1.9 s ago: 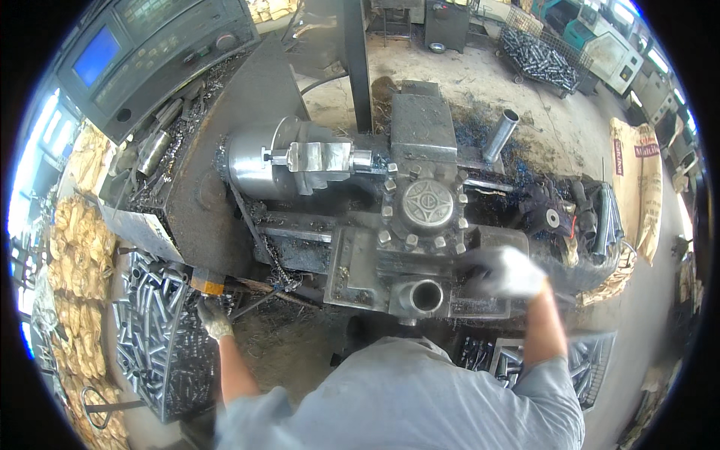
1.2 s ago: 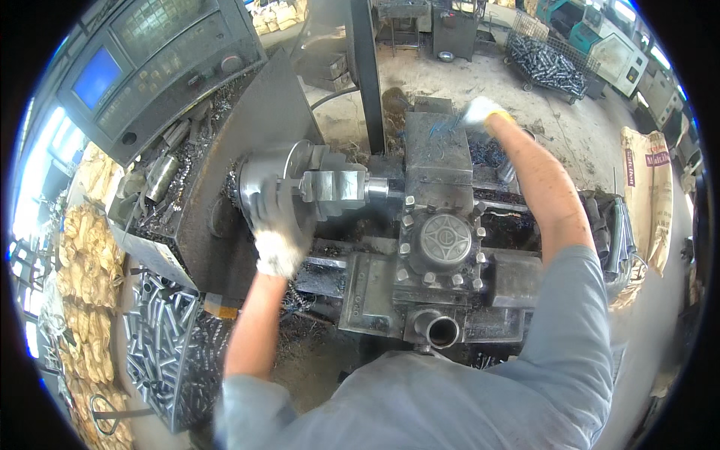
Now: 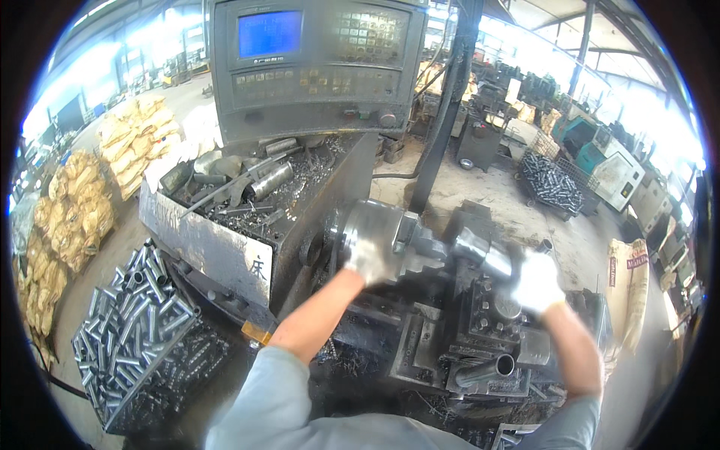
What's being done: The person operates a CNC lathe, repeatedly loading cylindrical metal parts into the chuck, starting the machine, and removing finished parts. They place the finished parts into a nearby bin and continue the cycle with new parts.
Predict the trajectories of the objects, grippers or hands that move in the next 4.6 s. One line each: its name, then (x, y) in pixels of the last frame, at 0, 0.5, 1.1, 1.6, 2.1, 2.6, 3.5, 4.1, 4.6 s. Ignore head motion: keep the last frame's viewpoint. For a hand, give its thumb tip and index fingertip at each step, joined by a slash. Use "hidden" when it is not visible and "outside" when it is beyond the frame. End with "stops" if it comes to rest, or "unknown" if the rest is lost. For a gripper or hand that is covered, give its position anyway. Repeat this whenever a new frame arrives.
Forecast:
flared steel tube: (491, 259) (420, 368) outside outside hidden hidden hidden hidden hidden
flared steel tube: (486, 370) (486, 370) (486, 370) (490, 364) (387, 330) (379, 316) (439, 259) stops
steel split sleeve half: (469, 250) (394, 338) (378, 358) (404, 371) (377, 339) (370, 324) hidden hidden hidden
steel split sleeve half: (474, 241) (400, 335) (420, 353) (420, 353) (420, 353) (409, 324) hidden hidden hidden
left hand: (414, 260)/(403, 216) (400, 365)/(407, 349) (385, 334)/(392, 348) (414, 358)/(420, 360) (388, 317)/(394, 325) (348, 288)/(385, 294) (236, 351)/(246, 354) (237, 343)/(239, 343) (345, 155)/(336, 119)
right hand: (497, 292)/(509, 265) (412, 389)/(415, 374) outside (469, 378)/(489, 353) (408, 367)/(430, 353) (411, 339)/(417, 327) (446, 278)/(444, 265) (464, 254)/(463, 232) (459, 357)/(455, 342)

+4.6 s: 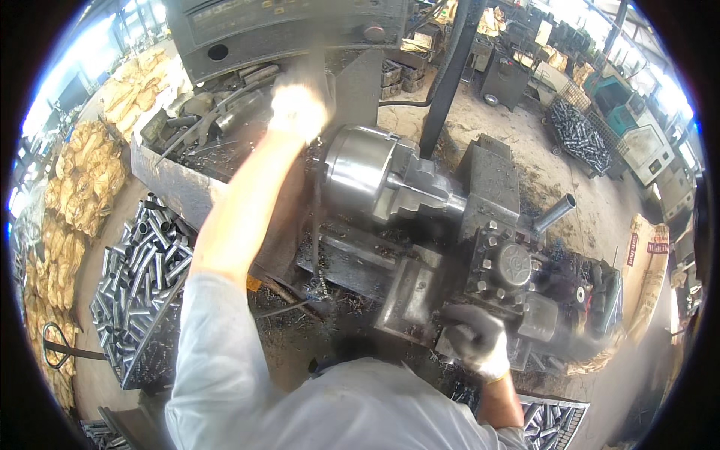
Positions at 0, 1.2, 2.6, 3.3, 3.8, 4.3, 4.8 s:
flared steel tube: hidden hidden (143, 366) (217, 449) outside outside outside
left hand: (327, 81)/(314, 41) outside (145, 356)/(139, 366) outside outside unknown
right hand: (449, 331)/(448, 312) (260, 402)/(259, 397) (147, 359)/(152, 352) (141, 356)/(141, 348) outside unknown

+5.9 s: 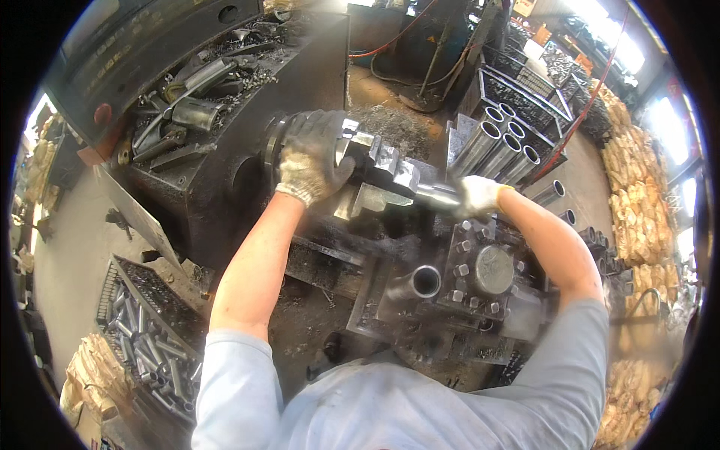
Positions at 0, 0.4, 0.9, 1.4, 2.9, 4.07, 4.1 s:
flared steel tube: (434, 192) (406, 291) (378, 329) (459, 340) (455, 344) stops
flared steel tube: (412, 286) (412, 286) (412, 286) (416, 273) (432, 190) (426, 194) (426, 194)
steel split sleeve: (409, 178) (394, 250) (348, 327) (376, 320) hidden hidden hidden
left hand: (344, 157)/(341, 113) (383, 286)/(374, 231) (340, 302)/(357, 304) (414, 293)/(407, 248) (333, 265)/(334, 252) (188, 282)/(186, 282) (180, 279)/(172, 276)
right hand: (455, 216)/(467, 201) (425, 314)/(455, 261) (375, 362)/(381, 351) (431, 344)/(447, 332) (457, 207)/(453, 182) (510, 220)/(514, 196) (524, 239)/(530, 216)

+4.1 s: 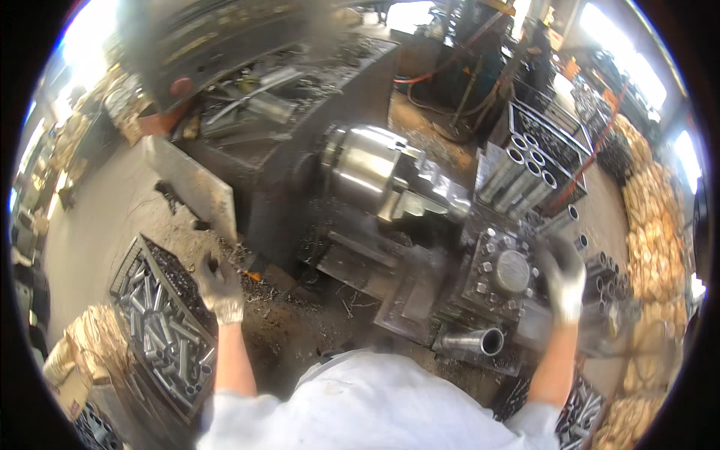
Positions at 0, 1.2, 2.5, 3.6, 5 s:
flared steel tube: (472, 341) (428, 354) outside stops
left hand: (221, 255)/(213, 252) (310, 415)/(302, 407) outside unknown
right hand: (539, 249)/(545, 230) (414, 357)/(418, 350) unknown

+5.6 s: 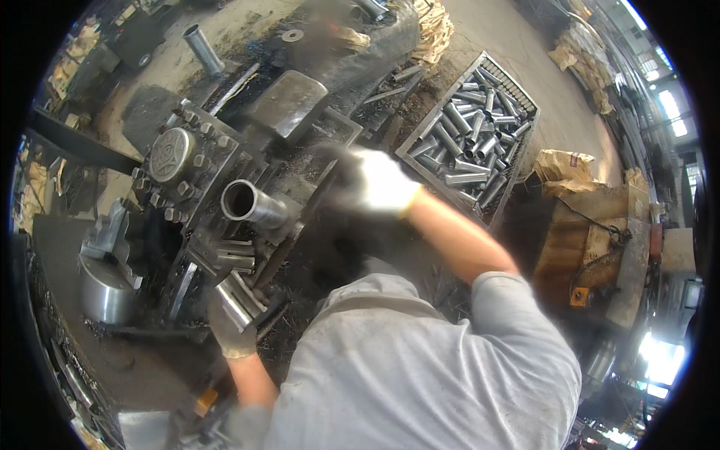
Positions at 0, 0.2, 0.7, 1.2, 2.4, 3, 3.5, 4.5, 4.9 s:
flared steel tube: (253, 206) (250, 210) (210, 312) (129, 269) (139, 195) (139, 195) (139, 195) hidden hidden
steel split sleeve half: (240, 300) (258, 300) (213, 320) (135, 286) hidden hidden hidden hidden hidden
steel split sleeve half: (234, 255) (234, 255) (220, 249) (117, 272) hidden hidden hidden hidden hidden
left hand: (210, 287)/(234, 273) (230, 289)/(247, 270) (180, 309)/(197, 291) (173, 250)/(169, 240) (226, 406)/(229, 399) unknown
right hand: (344, 191)/(339, 158) (258, 240)/(243, 202) (225, 258)/(228, 244) (157, 257)/(110, 234) (134, 182)/(121, 172) (258, 280)/(240, 274) (281, 331)/(273, 332) (384, 435)/(381, 431) (408, 411)/(407, 406)

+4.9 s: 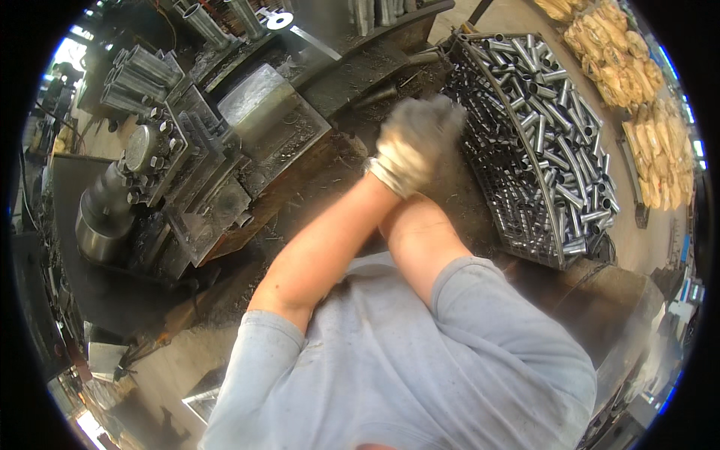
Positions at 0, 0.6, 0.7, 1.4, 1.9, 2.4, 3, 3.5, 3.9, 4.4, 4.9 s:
flared steel tube: hidden hidden hidden (122, 167) (122, 167) (122, 167) (122, 167) (122, 167) (122, 167) (121, 166) (83, 252)
flared steel tube: hidden hidden hidden (140, 69) (140, 69) (140, 69) (157, 63) (78, 206) (160, 219) (179, 211) (179, 211)
tangle of silver metal shavings: hidden hidden hidden (191, 154) (187, 138) (103, 72) hidden hidden hidden hidden hidden
left hand: (454, 122)/(465, 99) (406, 142)/(422, 108) (383, 144)/(400, 114) (177, 339)/(182, 342) (182, 330)/(190, 325) (138, 257)/(118, 256) (108, 223)/(86, 198) (94, 190)/(82, 193) (177, 207)/(163, 203) (199, 240)/(191, 230) (158, 283)/(150, 257)
right hand: (374, 182)/(372, 187) (361, 171)/(359, 177) (358, 167)/(356, 173) (457, 166)/(457, 165) (136, 163)/(138, 153) (87, 131)/(85, 125) (150, 61)/(155, 47) (87, 147)/(76, 144) (174, 128)/(178, 125) (154, 155)/(161, 145) (131, 226)/(115, 192)

